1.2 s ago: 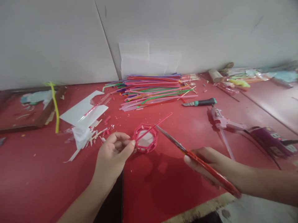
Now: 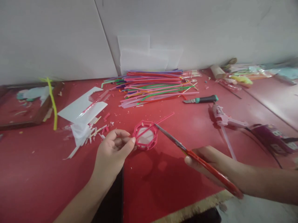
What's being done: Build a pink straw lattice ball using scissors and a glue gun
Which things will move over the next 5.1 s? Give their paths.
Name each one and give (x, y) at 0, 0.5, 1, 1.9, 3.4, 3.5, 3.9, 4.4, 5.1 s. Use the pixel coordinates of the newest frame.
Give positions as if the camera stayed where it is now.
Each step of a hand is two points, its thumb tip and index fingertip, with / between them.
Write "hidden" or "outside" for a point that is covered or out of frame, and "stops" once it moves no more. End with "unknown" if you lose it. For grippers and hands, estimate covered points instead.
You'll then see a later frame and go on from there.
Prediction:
scissors with red and yellow handles: (191, 154) (189, 147) (179, 132) (193, 126) stops
pink straw lattice ball: (145, 136) (145, 136) (141, 130) (140, 130) (147, 134) stops
pink straw crosspiece: (148, 129) (145, 131) (141, 127) (140, 127) (147, 132) stops
short pink straw piece: hidden (176, 113) (176, 113) hidden (172, 113) (175, 112) (170, 105) (144, 134) (147, 126)
left hand: (135, 138)/(127, 137) (135, 138)/(126, 137) (132, 134)/(124, 135) (133, 135)/(124, 138) (144, 154)/(141, 162) (146, 159)/(144, 165) (128, 139)/(130, 145) (132, 137)/(131, 136) (133, 128)/(132, 129)
right hand: (180, 159)/(201, 169) (178, 155)/(201, 160) (187, 130)/(190, 132) (146, 117)/(147, 120) (182, 113)/(179, 112) (183, 112)/(181, 110) (175, 107)/(175, 108) (156, 130)/(156, 132) (160, 124)/(160, 127)

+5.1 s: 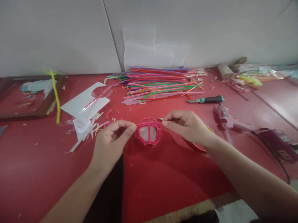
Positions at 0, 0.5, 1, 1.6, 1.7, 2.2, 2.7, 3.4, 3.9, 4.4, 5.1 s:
pink straw crosspiece: (149, 133) (149, 133) (149, 133) (149, 133) (149, 133) (149, 133) (149, 133) (149, 133) (149, 133) (152, 137) (152, 138)
short pink straw piece: (149, 124) (150, 125) (149, 128) (149, 129) (149, 129) (149, 129) (149, 130) (147, 129) (155, 117) (155, 113) (155, 113)
left hand: (135, 126)/(134, 126) (138, 127)/(135, 131) (137, 128)/(133, 133) (136, 129)/(133, 136) (136, 129)/(132, 136) (136, 131)/(132, 138) (136, 130)/(133, 136) (147, 145)/(133, 117) (151, 150)/(132, 117) (152, 151)/(138, 122) (150, 150)/(136, 120)
right hand: (163, 123)/(163, 126) (162, 125)/(165, 128) (162, 128)/(164, 131) (162, 129)/(165, 132) (162, 129)/(164, 132) (162, 129)/(164, 132) (161, 129)/(164, 132) (162, 129)/(163, 132) (167, 118)/(168, 123) (155, 141)/(156, 114) (151, 154)/(150, 119)

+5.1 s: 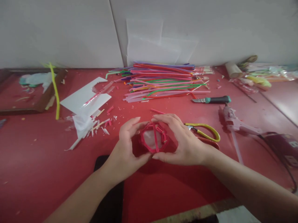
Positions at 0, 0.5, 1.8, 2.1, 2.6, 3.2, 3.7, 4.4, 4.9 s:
scissors with red and yellow handles: (193, 129) (193, 129) (193, 129) (193, 129) (193, 129) (193, 129) (193, 129) (192, 134) (198, 152)
pink straw lattice ball: (153, 138) (153, 138) (154, 138) (154, 138) (145, 134) (126, 107) stops
pink straw crosspiece: (156, 138) (156, 138) (155, 138) (155, 137) (147, 134) (126, 102) hidden hidden (144, 138)
long pink straw: hidden hidden hidden hidden hidden (148, 30) (181, 101) (150, 126) (152, 130)
left hand: (152, 151)/(138, 119) (153, 152)/(138, 120) (153, 152)/(140, 121) (152, 152)/(140, 121) (144, 145)/(129, 119) (132, 113)/(108, 89) (161, 134)/(161, 141) (133, 146)/(132, 152) (137, 151)/(135, 158)
right hand: (154, 155)/(154, 119) (153, 161)/(154, 117) (162, 153)/(163, 104) (173, 94)/(171, 92) (156, 73)/(155, 74) (169, 48)/(162, 39) (160, 125)/(160, 123) (206, 141)/(200, 136) (191, 155)/(204, 170)

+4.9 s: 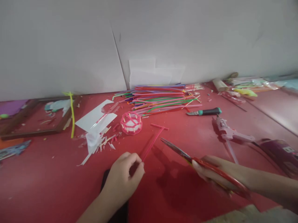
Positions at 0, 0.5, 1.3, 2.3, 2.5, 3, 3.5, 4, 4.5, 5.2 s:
scissors with red and yellow handles: (196, 161) (190, 161) (186, 160) (187, 160) (186, 161) (185, 160) (187, 167) (190, 175) (185, 175) (186, 172)
long pink straw: (153, 142) (153, 143) (152, 145) (153, 145) (153, 145) (152, 145) (149, 150) (150, 150) (150, 148) (153, 144)
left hand: (140, 163)/(139, 170) (140, 164)/(139, 171) (141, 164)/(138, 172) (141, 165)/(137, 172) (141, 165)/(137, 172) (141, 166)/(138, 173) (141, 163)/(139, 170) (143, 162)/(140, 169) (143, 161)/(141, 168) (143, 160)/(142, 165)
right hand: (190, 164)/(205, 181) (185, 166)/(202, 179) (180, 165)/(201, 178) (181, 163)/(202, 179) (180, 164)/(201, 179) (177, 168)/(203, 176) unknown

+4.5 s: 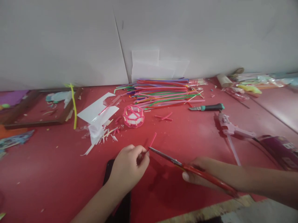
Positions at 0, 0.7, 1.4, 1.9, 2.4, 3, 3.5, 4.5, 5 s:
scissors with red and yellow handles: (186, 167) (187, 163) (188, 159) (188, 152) (185, 149) (181, 144) (181, 144) (181, 144) (181, 148)
pink straw lattice ball: (134, 116) (134, 116) (134, 116) (134, 116) (134, 116) (134, 116) (134, 116) (147, 137) (145, 142)
pink straw crosspiece: (151, 143) (150, 145) (149, 147) (150, 143) (151, 138) hidden hidden (182, 117) (180, 119)
long pink straw: (152, 141) (156, 137) (157, 136) (158, 134) (153, 137) (160, 140) (161, 81) (162, 87) (162, 87)
left hand: (145, 153)/(143, 159) (144, 152)/(144, 156) (146, 153)/(145, 154) (144, 150)/(145, 150) (144, 148)/(145, 151) (151, 144)/(153, 144) (148, 127)/(120, 104) (149, 146)/(138, 123) (153, 149)/(140, 128)
right hand: (182, 182)/(203, 180) (183, 177)/(202, 177) (179, 169)/(204, 175) (179, 159)/(202, 168) (185, 157)/(195, 155) (170, 142)/(163, 141) (168, 89)/(165, 90) (181, 116)/(186, 120) (181, 151)/(178, 146)

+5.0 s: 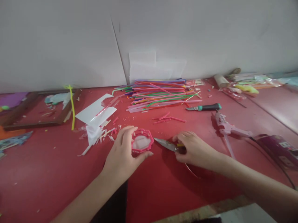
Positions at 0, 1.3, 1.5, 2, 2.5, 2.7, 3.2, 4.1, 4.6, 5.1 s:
scissors with red and yellow handles: (178, 148) (174, 101) stops
pink straw lattice ball: (142, 142) (155, 150) (155, 147) (154, 147) (156, 149) stops
pink straw crosspiece: (178, 120) (178, 120) (178, 120) (178, 120) (177, 121) (173, 125) (157, 144) (157, 147) stops
left hand: (149, 149)/(137, 129) (156, 166)/(151, 135) (157, 162)/(146, 130) (157, 161)/(148, 133) (158, 164)/(146, 132) (158, 163)/(146, 131) (144, 147)/(146, 146) (142, 148)/(144, 150) stops
right hand: (179, 151)/(175, 146) (167, 159)/(159, 134) (164, 154)/(158, 140) (164, 154)/(158, 141) (184, 122)/(183, 124) (185, 120)/(184, 122) (171, 140)/(164, 142) (171, 145)/(168, 140) (171, 145)/(168, 142) (173, 145)/(171, 145)

